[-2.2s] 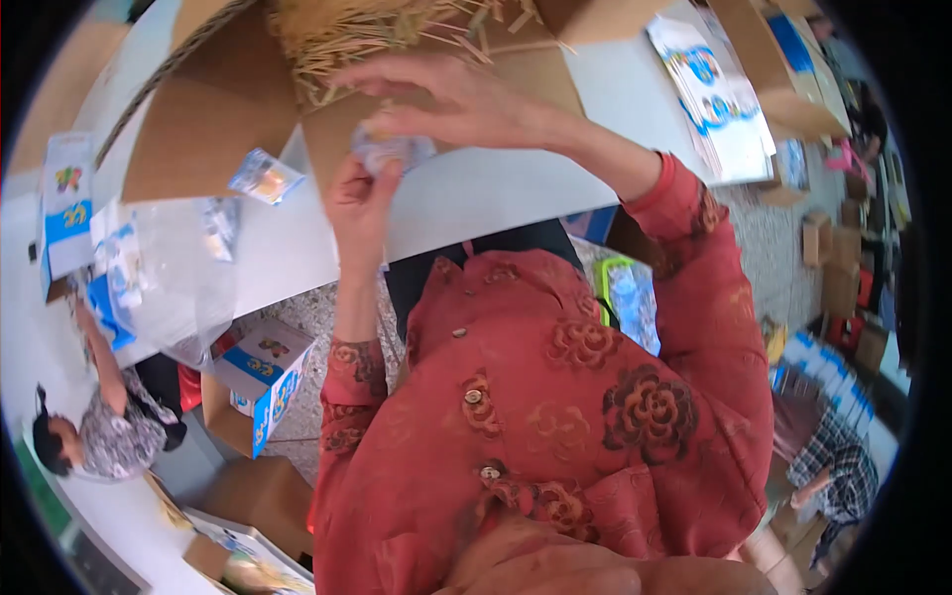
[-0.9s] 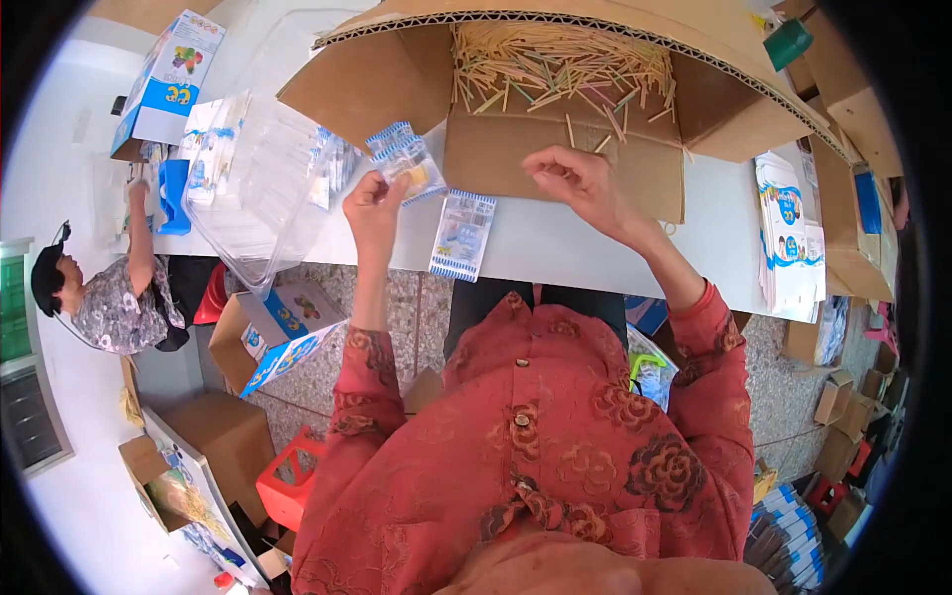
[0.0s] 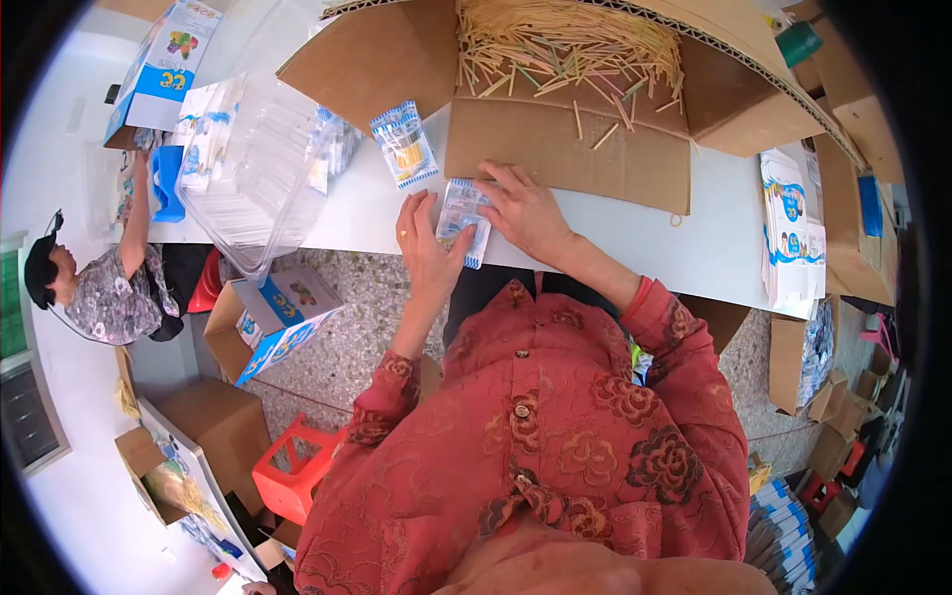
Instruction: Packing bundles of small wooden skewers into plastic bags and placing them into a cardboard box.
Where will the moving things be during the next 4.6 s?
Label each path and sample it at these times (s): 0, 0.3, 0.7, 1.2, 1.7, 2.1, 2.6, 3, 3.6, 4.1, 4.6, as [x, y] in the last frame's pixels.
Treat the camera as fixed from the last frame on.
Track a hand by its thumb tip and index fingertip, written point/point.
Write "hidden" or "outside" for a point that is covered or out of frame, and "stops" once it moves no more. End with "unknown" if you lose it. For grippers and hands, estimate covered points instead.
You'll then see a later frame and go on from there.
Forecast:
small blue-and-clear plastic bag: [464, 219] [466, 219] [471, 217] [481, 214] [503, 220] [510, 206] [515, 195] [498, 201] stops
left hand: [467, 230]/[430, 198] [469, 229]/[432, 195] [470, 221]/[463, 204] [488, 224]/[476, 226] [500, 229]/[490, 229] [519, 212]/[511, 205] [518, 213]/[516, 198] [503, 222]/[503, 205] [508, 225]/[508, 207] [502, 225]/[503, 210] [502, 220]/[500, 203]
right hand: [486, 212]/[481, 185] [482, 212]/[479, 192] [490, 203]/[490, 192] [508, 216]/[504, 199] [524, 242]/[524, 226] [540, 213]/[545, 206] [598, 96]/[588, 77] [611, 74]/[591, 64] [601, 60]/[580, 56] [588, 77]/[578, 66] [601, 73]/[605, 71]

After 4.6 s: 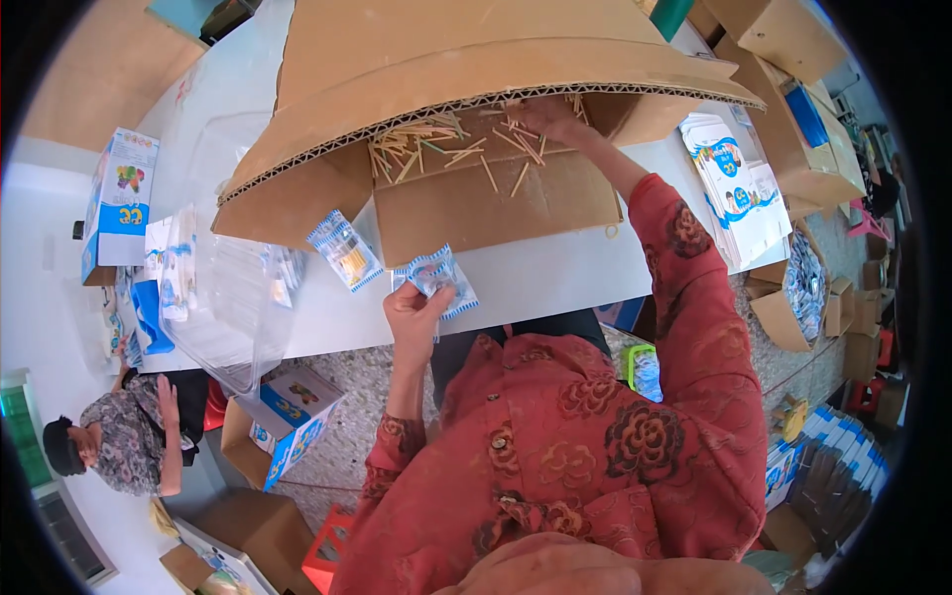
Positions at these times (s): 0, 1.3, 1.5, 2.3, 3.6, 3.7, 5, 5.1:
small blue-and-clear plastic bag: [433, 275] [478, 244] [495, 227] [460, 221] [441, 216] [441, 218] [375, 237] [358, 254]
bundle of small wooden skewers: hidden [496, 179] [508, 179] [459, 196] [432, 198] [435, 197] [386, 242] hidden
single wooden skewer: hidden hidden hidden hidden [443, 169] [440, 172] [418, 278] [418, 278]
left hand: [447, 290]/[441, 275] [474, 262]/[466, 257] [491, 254]/[480, 247] [461, 239]/[457, 220] [424, 221]/[441, 209] [423, 221]/[440, 208] [357, 240]/[372, 235] [339, 252]/[350, 246]
right hand: [502, 113]/[508, 108] [476, 220]/[470, 210] [493, 219]/[490, 211] [460, 213]/[450, 198] [438, 187]/[411, 189] [443, 174]/[417, 175] [425, 228]/[398, 196] [432, 235]/[409, 209]

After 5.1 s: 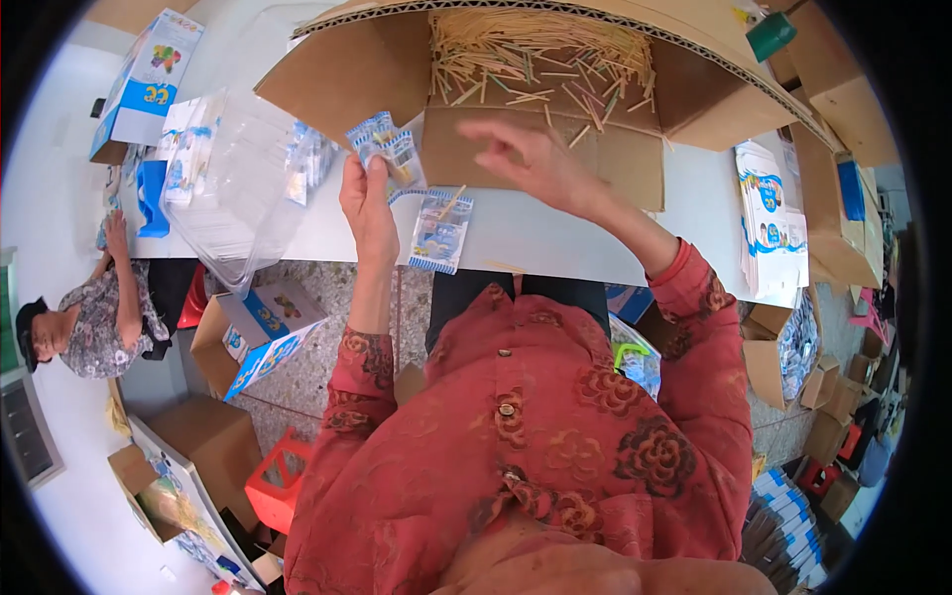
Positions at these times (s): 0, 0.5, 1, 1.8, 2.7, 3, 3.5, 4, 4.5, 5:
small blue-and-clear plastic bag: [396, 164] [391, 168] [393, 171] [389, 176] [386, 176] [386, 167] [385, 185] stops
single wooden skewer: [451, 202] [451, 202] [451, 202] [451, 202] hidden hidden hidden [514, 252] hidden hidden
left hand: [377, 157]/[389, 154] [371, 166]/[373, 160] [374, 189]/[355, 180] [370, 195]/[365, 187] [393, 188]/[387, 179] [386, 183]/[362, 168] [436, 237]/[405, 222] [441, 232]/[416, 218] [433, 227]/[414, 221] [417, 215]/[411, 211]
right hand: [483, 162]/[466, 130] [467, 210]/[453, 201] [462, 204]/[451, 193] [399, 188]/[397, 172] [456, 212]/[441, 207] [454, 205]/[442, 197] [511, 271]/[501, 260] [527, 250]/[527, 244] [530, 145]/[530, 121] [451, 185]/[447, 163]

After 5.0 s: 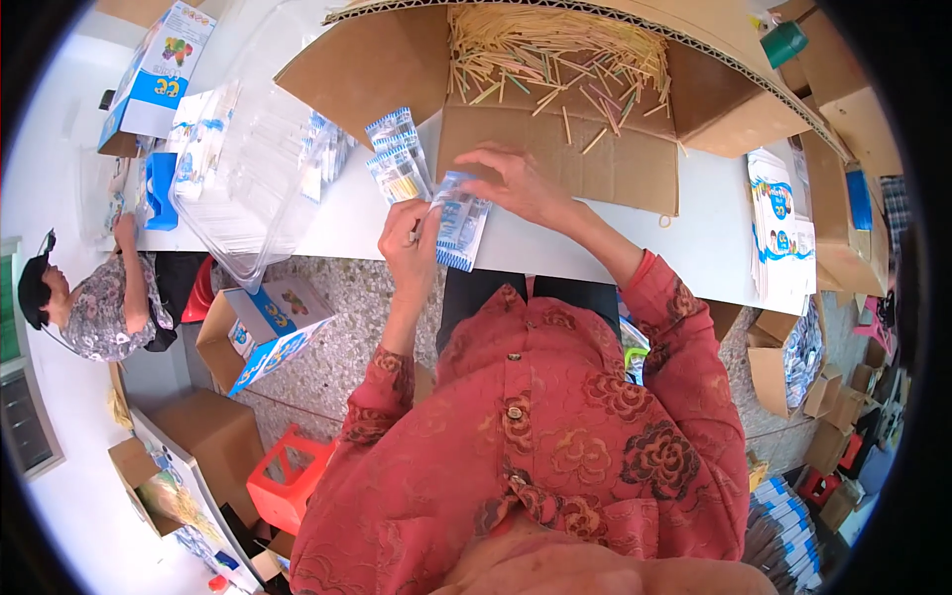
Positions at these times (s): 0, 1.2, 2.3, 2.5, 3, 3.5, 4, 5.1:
small blue-and-clear plastic bag: [455, 213] [487, 207] [502, 219] [507, 210] [488, 213] [485, 200] [487, 208] [486, 198]
left hand: [432, 212]/[426, 209] [488, 222]/[469, 229] [502, 221]/[494, 219] [502, 217]/[494, 211] [496, 214]/[487, 210] [490, 215]/[479, 218] [496, 226]/[488, 225] [504, 220]/[491, 219]
right hand: [468, 184]/[464, 162] [518, 216]/[517, 198] [520, 228]/[525, 215] [522, 220]/[524, 209] [510, 221]/[508, 211] [540, 103]/[534, 90] [538, 52]/[534, 28] [511, 44]/[509, 31]

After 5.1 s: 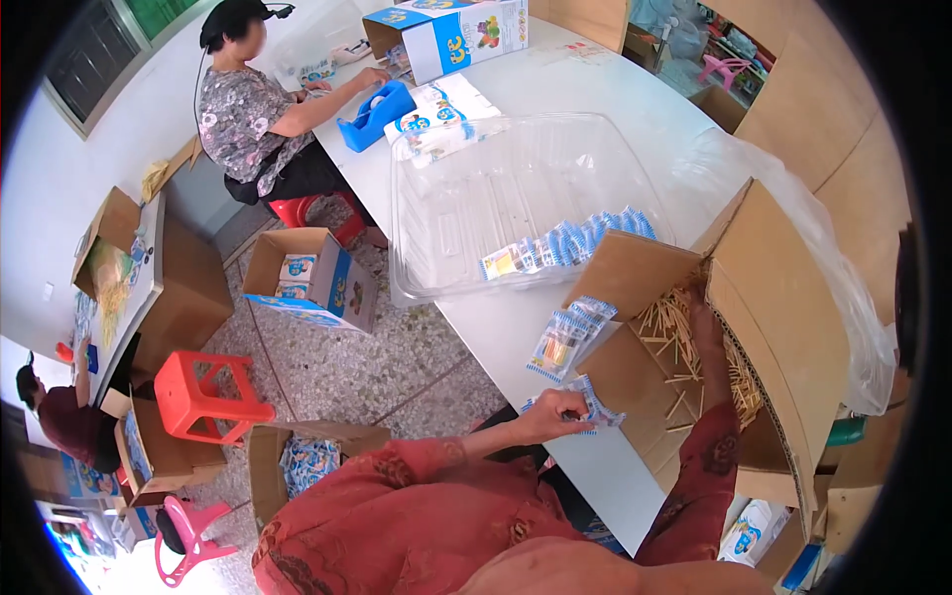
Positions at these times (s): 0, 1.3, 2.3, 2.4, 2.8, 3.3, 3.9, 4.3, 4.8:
small blue-and-clear plastic bag: [591, 405] [583, 413] [613, 435] [617, 433] [628, 428] [639, 425] [625, 398] [615, 409] [630, 403]
bundle of small wooden skewers: hidden [677, 424] [650, 451] [654, 447] [653, 444] [665, 417] [651, 399] hidden hidden
left hand: [585, 427]/[577, 418] [578, 423]/[572, 417] [601, 444]/[598, 433] [605, 444]/[603, 433] [619, 435]/[622, 424] [624, 434]/[632, 424] [625, 412]/[634, 405] [616, 405]/[623, 404] [620, 377]/[622, 382]
right hand: [687, 305]/[693, 293] [672, 421]/[676, 413] [637, 453]/[643, 447] [639, 450]/[645, 444] [642, 445]/[647, 439] [660, 431]/[668, 414] [635, 422]/[658, 388] [646, 420]/[669, 392] [642, 428]/[659, 405]

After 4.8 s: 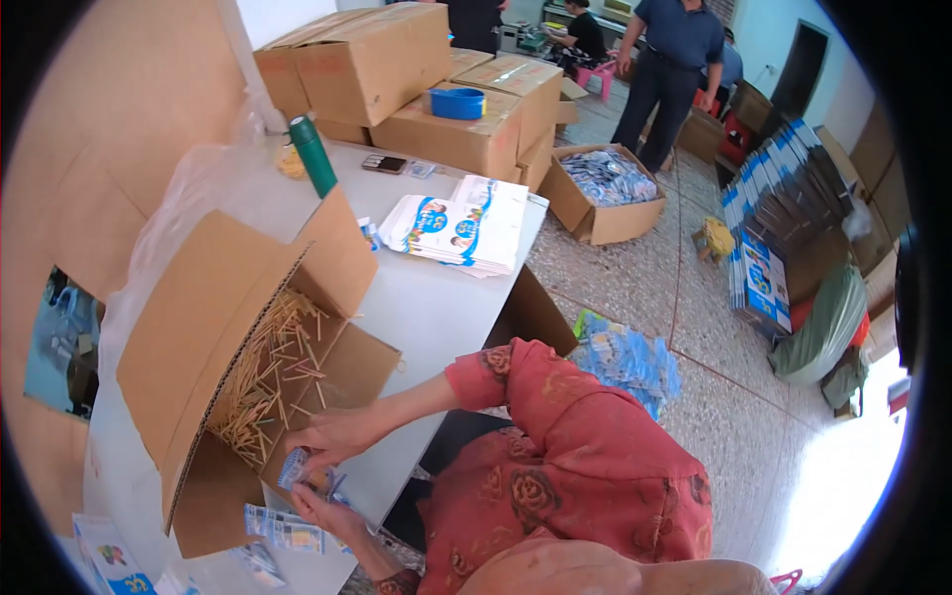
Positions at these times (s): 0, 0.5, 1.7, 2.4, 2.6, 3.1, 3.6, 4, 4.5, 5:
small blue-and-clear plastic bag: [305, 473] [310, 485] [330, 495] [331, 487] [332, 484] [330, 488] [341, 481] stops
a few small wooden skewers: hidden hidden hidden [291, 463] [301, 473] [309, 477] [302, 470] [310, 472] [314, 464] hidden
left hand: [292, 484]/[301, 471] [312, 485]/[303, 477] [336, 499]/[327, 496] [337, 488]/[331, 491] [338, 488]/[332, 491] [338, 488]/[331, 490] [351, 484]/[341, 485] [357, 484]/[348, 481] [344, 487]/[350, 486] [329, 489]/[346, 487]
right hand: [310, 472]/[290, 456] [318, 488]/[308, 477] [299, 405]/[290, 408] [297, 464]/[283, 464] [307, 473]/[295, 477] [314, 476]/[308, 480] [308, 473]/[302, 473] [317, 479]/[313, 478] [320, 470]/[318, 471] [301, 476]/[286, 478]

